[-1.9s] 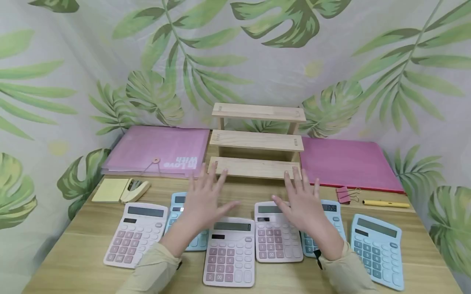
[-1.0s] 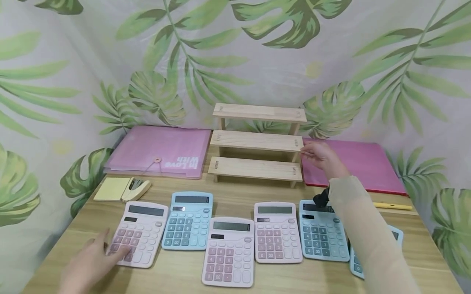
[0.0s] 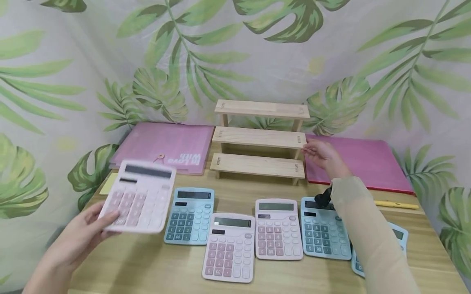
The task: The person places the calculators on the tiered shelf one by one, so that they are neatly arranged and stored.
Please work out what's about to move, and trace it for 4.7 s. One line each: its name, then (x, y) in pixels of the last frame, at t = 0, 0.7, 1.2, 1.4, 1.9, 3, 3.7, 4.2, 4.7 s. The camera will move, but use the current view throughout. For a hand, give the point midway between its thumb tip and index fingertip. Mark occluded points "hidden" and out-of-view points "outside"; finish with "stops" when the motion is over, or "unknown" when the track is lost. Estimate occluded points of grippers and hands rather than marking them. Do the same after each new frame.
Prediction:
pink calculator: (139, 197) (244, 167) (240, 163) (241, 162) (239, 162) (240, 158) stops
blue calculator: (190, 216) (190, 216) (190, 216) (190, 216) (190, 216) (190, 215) (187, 215) (169, 215) (226, 185)
left hand: (115, 208) (225, 174) (224, 175) (226, 176) (225, 176) (163, 224) (164, 230) (149, 222) (204, 197)

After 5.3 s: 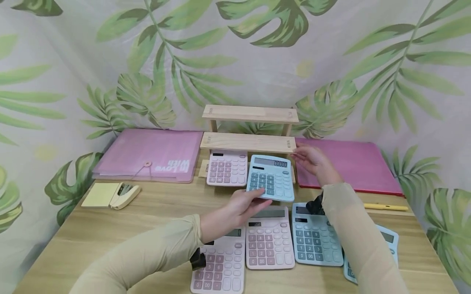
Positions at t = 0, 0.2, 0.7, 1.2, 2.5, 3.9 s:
pink calculator: (221, 259) (221, 259) (221, 259) (221, 259) (220, 257) (226, 143)
left hand: (255, 188) (255, 186) (257, 187) (257, 184) (197, 236) (201, 135)

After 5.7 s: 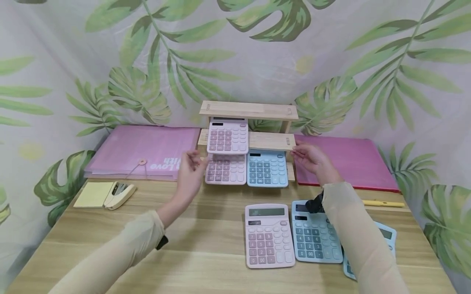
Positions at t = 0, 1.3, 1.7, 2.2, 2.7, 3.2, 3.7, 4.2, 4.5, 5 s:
pink calculator: (269, 236) (263, 203) (270, 143) (274, 139) (272, 140) (274, 141) (272, 138) (270, 137) (270, 137) (263, 135)
left hand: (201, 158) (234, 182) (240, 132) (247, 129) (249, 133) (257, 146) (255, 156) (252, 153) (251, 149) (195, 130)

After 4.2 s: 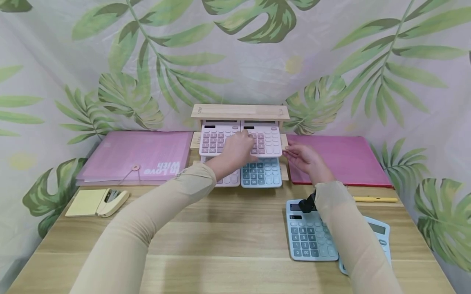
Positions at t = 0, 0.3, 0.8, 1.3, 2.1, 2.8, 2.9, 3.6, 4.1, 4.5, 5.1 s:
blue calculator: (311, 231) (311, 231) (311, 231) (311, 231) (310, 232) (259, 161) (248, 133) (222, 109) stops
left hand: (244, 154) (244, 151) (187, 133) (189, 139) (188, 140) (188, 141) (187, 142) (187, 144) (186, 144) (187, 144) (190, 141)

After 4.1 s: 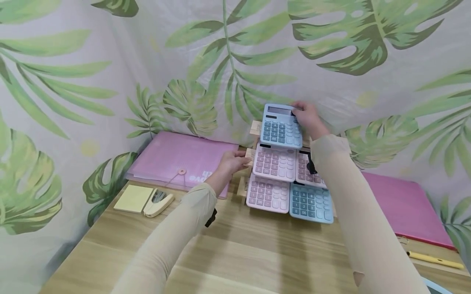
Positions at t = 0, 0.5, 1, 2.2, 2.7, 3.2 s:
blue calculator: (436, 287) (436, 287) (436, 287) outside hidden hidden
right hand: (283, 109) (297, 123) (389, 249) (428, 281) unknown

